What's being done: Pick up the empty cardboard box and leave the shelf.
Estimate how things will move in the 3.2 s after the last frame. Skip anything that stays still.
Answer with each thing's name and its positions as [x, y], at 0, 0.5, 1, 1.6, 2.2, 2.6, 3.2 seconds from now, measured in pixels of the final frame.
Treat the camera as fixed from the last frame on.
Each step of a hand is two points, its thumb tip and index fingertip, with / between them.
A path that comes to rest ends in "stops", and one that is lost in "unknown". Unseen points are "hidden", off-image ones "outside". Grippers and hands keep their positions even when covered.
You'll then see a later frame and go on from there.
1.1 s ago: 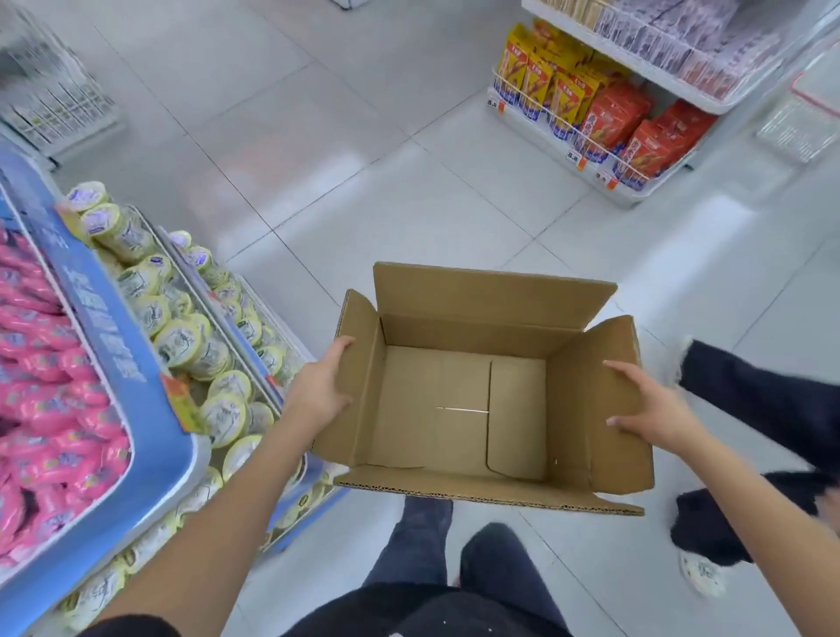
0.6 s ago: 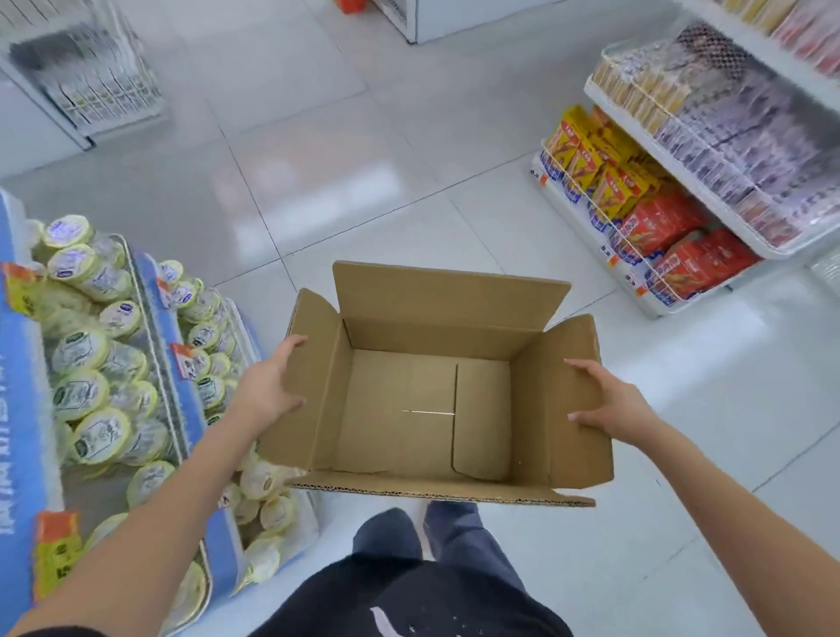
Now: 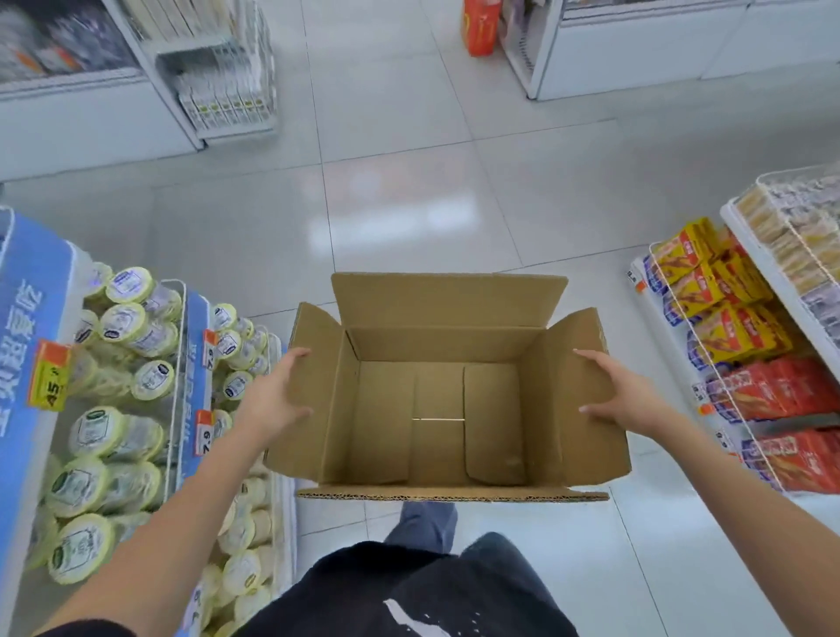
open brown cardboard box: [446, 391] [419, 222] [345, 130] [203, 102] [94, 111] [67, 150] [139, 250]
left hand: [314, 416]/[310, 355] [318, 254]/[303, 210] [267, 178]/[241, 145] [150, 167]/[111, 146] [78, 176]/[22, 170] [58, 208]/[10, 212] [151, 295]/[123, 303]
right hand: [578, 412]/[576, 356] [523, 220]/[514, 181] [427, 104]/[411, 78] [266, 59]/[240, 45] [133, 62]/[97, 57] [98, 102]/[67, 103] [150, 209]/[133, 215]

